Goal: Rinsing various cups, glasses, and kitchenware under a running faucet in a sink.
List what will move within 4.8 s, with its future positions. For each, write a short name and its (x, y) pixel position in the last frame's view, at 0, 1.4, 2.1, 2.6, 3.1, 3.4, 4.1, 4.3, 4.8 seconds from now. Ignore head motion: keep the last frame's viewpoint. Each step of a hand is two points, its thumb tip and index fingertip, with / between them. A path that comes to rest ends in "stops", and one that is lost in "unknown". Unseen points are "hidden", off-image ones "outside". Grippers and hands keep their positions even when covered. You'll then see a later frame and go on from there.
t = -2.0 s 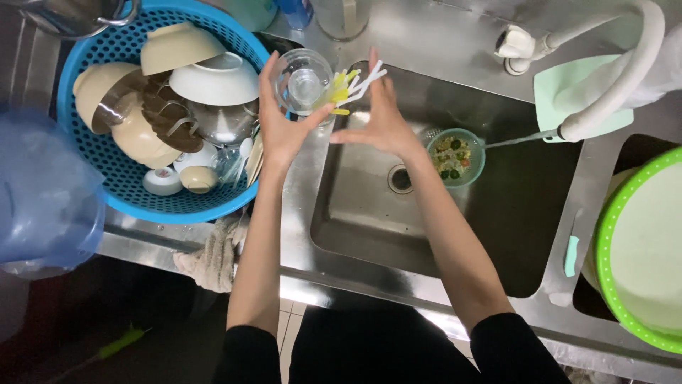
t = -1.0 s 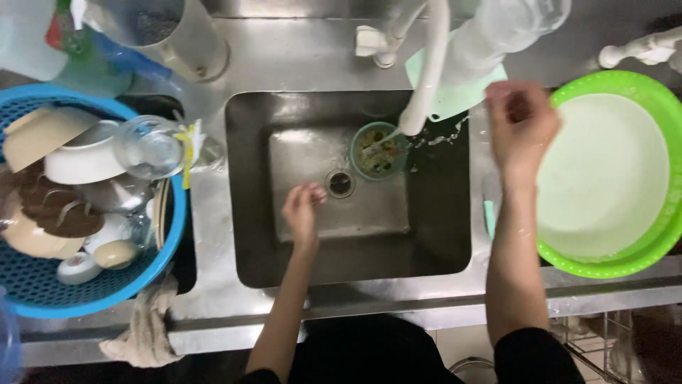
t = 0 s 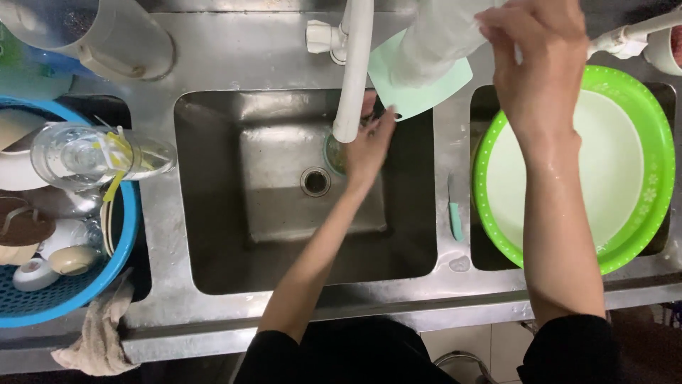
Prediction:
clear plastic cup: (467, 13) (520, 4) (322, 159) (337, 144) (346, 154) (337, 165) (349, 143) (353, 132) (359, 128)
left hand: (390, 110)/(375, 94) (485, 55)/outside (307, 161)/(310, 161) (266, 191)/(271, 188) (255, 214)/(260, 214) (270, 217)/(273, 217) (338, 170)/(313, 132) (356, 151)/(331, 114) (374, 146)/(350, 106)
right hand: (496, 19)/(483, 20) (595, 18)/(580, 22) (325, 157)/(332, 150) (339, 149)/(350, 159) (347, 146)/(355, 152) (330, 159)/(324, 151) (357, 142)/(355, 147) (362, 145)/(357, 151) (376, 140)/(362, 152)

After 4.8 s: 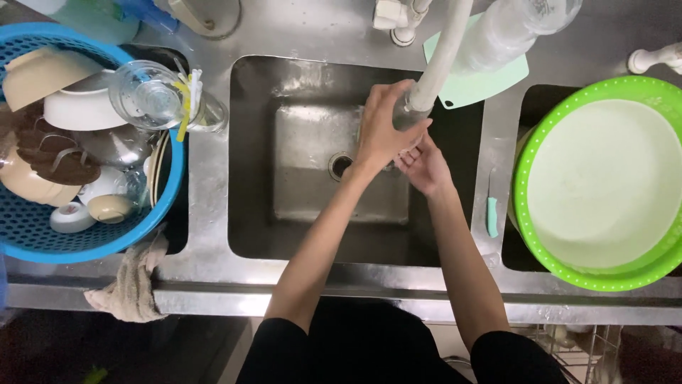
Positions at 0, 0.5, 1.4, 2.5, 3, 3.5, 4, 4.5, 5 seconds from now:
clear plastic cup: (408, 111) (378, 121) (379, 124) (393, 125) (382, 112) (386, 133) (403, 119) (367, 151) (391, 174)
left hand: (429, 127)/(411, 84) (346, 190)/(327, 159) (333, 199)/(324, 185) (371, 128)/(375, 120) (356, 100)/(360, 105) (362, 117)/(380, 128) (390, 97)/(406, 109) (288, 161)/(266, 156) (211, 105)/(101, 101)
right hand: (425, 125)/(407, 136) (375, 135)/(382, 141) (383, 141)/(391, 144) (408, 114)/(405, 122) (408, 118)/(408, 110) (393, 74)/(391, 117) (402, 94)/(400, 103) (385, 131)/(378, 131) (387, 150)/(390, 157)

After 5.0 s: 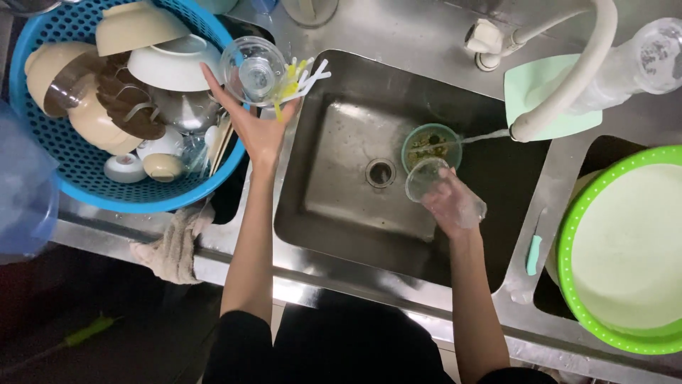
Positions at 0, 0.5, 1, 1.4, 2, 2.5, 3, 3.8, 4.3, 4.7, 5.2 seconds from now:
stack of clear plastic cups with straws: (263, 77) (243, 73) (200, 42) (251, 77) (260, 84) stops
clear plastic cup: (445, 193) (404, 194) (313, 106) (402, 71) (449, 98) (478, 134) (475, 134) (429, 124) (446, 169) (460, 146) (468, 183)
left hand: (298, 93)/(204, 69) (281, 97)/(175, 48) (264, 85)/outside (284, 93)/(181, 46) (303, 129)/(216, 107) (385, 84)/(364, 52) (427, 96)/(430, 59) (434, 59)/(453, 70) (423, 25)/outside (446, 145)/(455, 123) (479, 116)/(487, 132)
right hand: (446, 169)/(449, 176) (390, 194)/(389, 189) (319, 133)/(313, 129) (394, 88)/(400, 89) (435, 109)/(442, 112) (465, 157)/(473, 153) (463, 157)/(469, 154) (450, 102)/(444, 113) (457, 175)/(456, 176) (463, 151)/(470, 158) (491, 151)/(487, 146)

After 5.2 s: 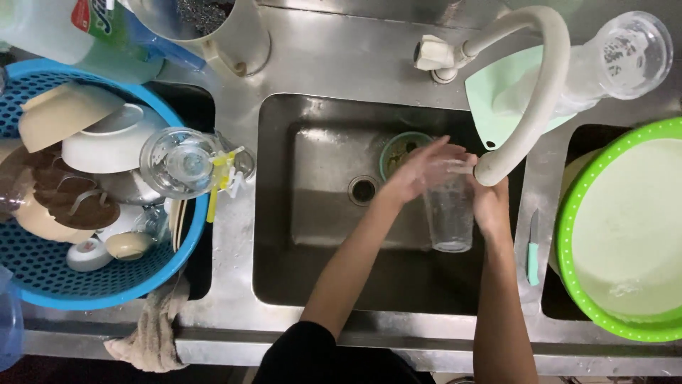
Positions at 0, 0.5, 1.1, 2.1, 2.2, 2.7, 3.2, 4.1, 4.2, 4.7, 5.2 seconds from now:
clear plastic cup: (450, 205) (353, 203) (339, 51) (333, 47) stops
clear plastic cup: (627, 58) (627, 58) (625, 55) outside outside (425, 148) (415, 171) (438, 172) (444, 175) (412, 160) (415, 173)
clear plastic cup: hidden hidden hidden (659, 62) outside (390, 179) (365, 204) (378, 197) (381, 196) (373, 209) (373, 215)
left hand: (446, 135)/(459, 146) (373, 180)/(355, 182) (364, 72)/(289, 23) (436, 150)/(433, 144) (427, 154)/(422, 148) (370, 162)/(375, 175) (365, 190)/(357, 188) (381, 198)/(349, 195) (381, 199)/(350, 195) (373, 205)/(346, 202) (374, 209)/(347, 204)
right hand: (467, 169)/(462, 162) (446, 185)/(457, 175) (589, 93)/(599, 96) outside outside (431, 165)/(440, 173) (440, 153)/(431, 156) (467, 187)/(460, 173) (468, 188)/(461, 174) (417, 179)/(413, 176) (428, 189)/(425, 192)

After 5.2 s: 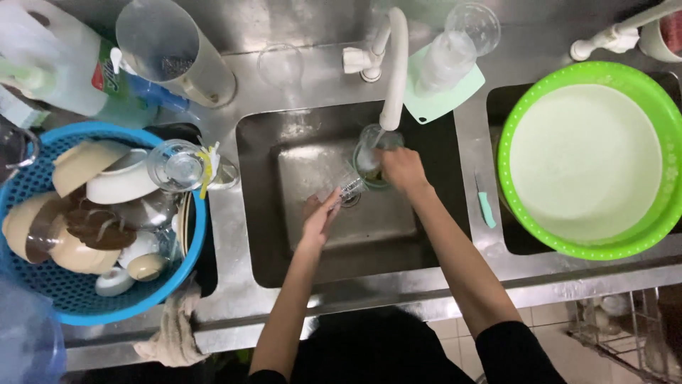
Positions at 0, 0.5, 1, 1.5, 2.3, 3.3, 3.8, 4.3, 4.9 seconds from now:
clear plastic cup: (370, 149) (377, 126) (366, 130) (370, 142) (360, 121) (332, 182) (285, 64) stops
clear plastic cup: (344, 192) (349, 181) (341, 181) (336, 190) (349, 169) (350, 203) (364, 177) (371, 141) (367, 140)
left hand: (341, 183)/(324, 191) (348, 180)/(337, 188) (339, 179)/(332, 187) (327, 186)/(322, 194) (346, 158)/(331, 171) (377, 192)/(382, 185) (349, 168)/(344, 175) (353, 147)/(361, 155) (328, 167)/(329, 169)
right hand: (384, 161)/(383, 164) (385, 151)/(385, 157) (382, 145)/(373, 144) (381, 121)/(378, 131) (371, 144)/(360, 135) (361, 168)/(355, 156) (281, 94)/(273, 60) (361, 149)/(365, 147) (364, 139)/(363, 144)

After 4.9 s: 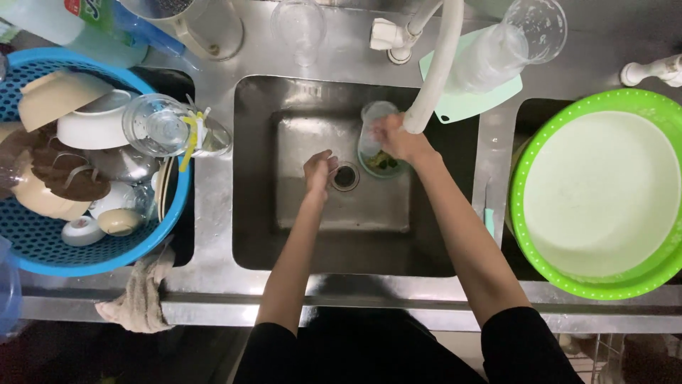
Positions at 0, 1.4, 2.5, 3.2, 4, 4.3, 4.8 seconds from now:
clear plastic cup: (376, 128) (383, 122) (293, 11) (295, 23) stops
clear plastic cup: (533, 31) (533, 31) (533, 31) (557, 27) (385, 132) (378, 130) (375, 149)
clear plastic cup: hidden hidden hidden (522, 33) (375, 150) (344, 174) (319, 193)
left hand: (330, 150)/(330, 152) (338, 159)/(342, 157) (280, 192)/(285, 190) (339, 173)/(342, 172) (395, 168)/(373, 137) (359, 189)/(343, 166) (340, 203)/(319, 183)
right hand: (375, 129)/(373, 135) (380, 138)/(378, 133) (272, 57)/(279, 11) (536, 54)/(535, 44) (395, 146)/(390, 143) (383, 134)/(386, 140) (381, 147)/(375, 146)

